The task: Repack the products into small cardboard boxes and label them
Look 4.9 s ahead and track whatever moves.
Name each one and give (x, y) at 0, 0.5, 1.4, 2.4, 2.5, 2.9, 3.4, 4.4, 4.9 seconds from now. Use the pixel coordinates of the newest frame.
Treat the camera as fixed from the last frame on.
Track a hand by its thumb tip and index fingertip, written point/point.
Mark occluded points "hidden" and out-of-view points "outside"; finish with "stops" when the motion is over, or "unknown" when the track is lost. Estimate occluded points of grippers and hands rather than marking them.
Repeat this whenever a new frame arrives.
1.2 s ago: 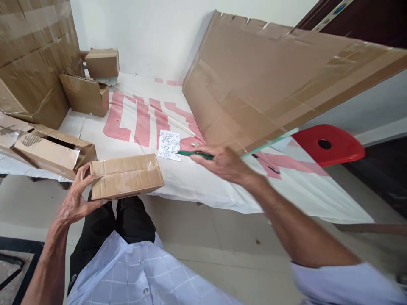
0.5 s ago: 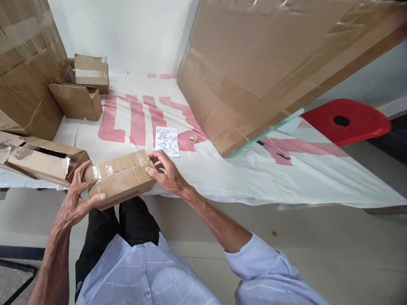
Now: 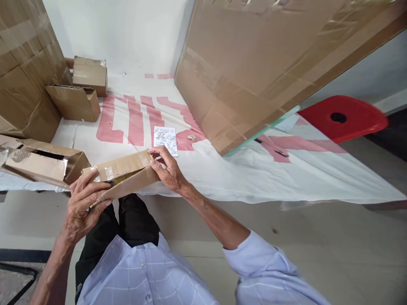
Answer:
green utility knife: hidden hidden (179, 146) (165, 161) (165, 162) (160, 160) (169, 170) (176, 179) (176, 179)
left hand: (108, 196)/(110, 195) (104, 191)/(106, 186) (108, 194)/(103, 193) (109, 194)/(106, 194) (109, 195)/(106, 193) (108, 193)/(105, 193) (105, 195)/(99, 200) (111, 191)/(97, 162) (109, 187)/(96, 161)
right hand: (149, 160)/(147, 154) (134, 180)/(136, 170) (179, 158)/(177, 160) (162, 166)/(172, 163) (160, 166)/(169, 165) (161, 163)/(174, 162) (169, 165)/(177, 173) (139, 174)/(132, 171) (127, 157)/(127, 164)

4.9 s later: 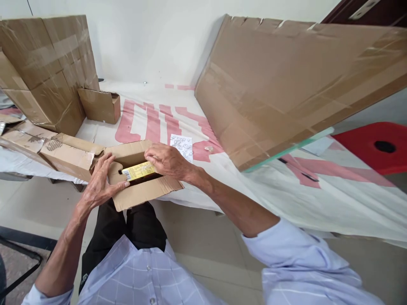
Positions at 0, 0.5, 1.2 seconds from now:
right hand: (147, 157)/(145, 164) (146, 169)/(140, 164) (165, 152)/(160, 156)

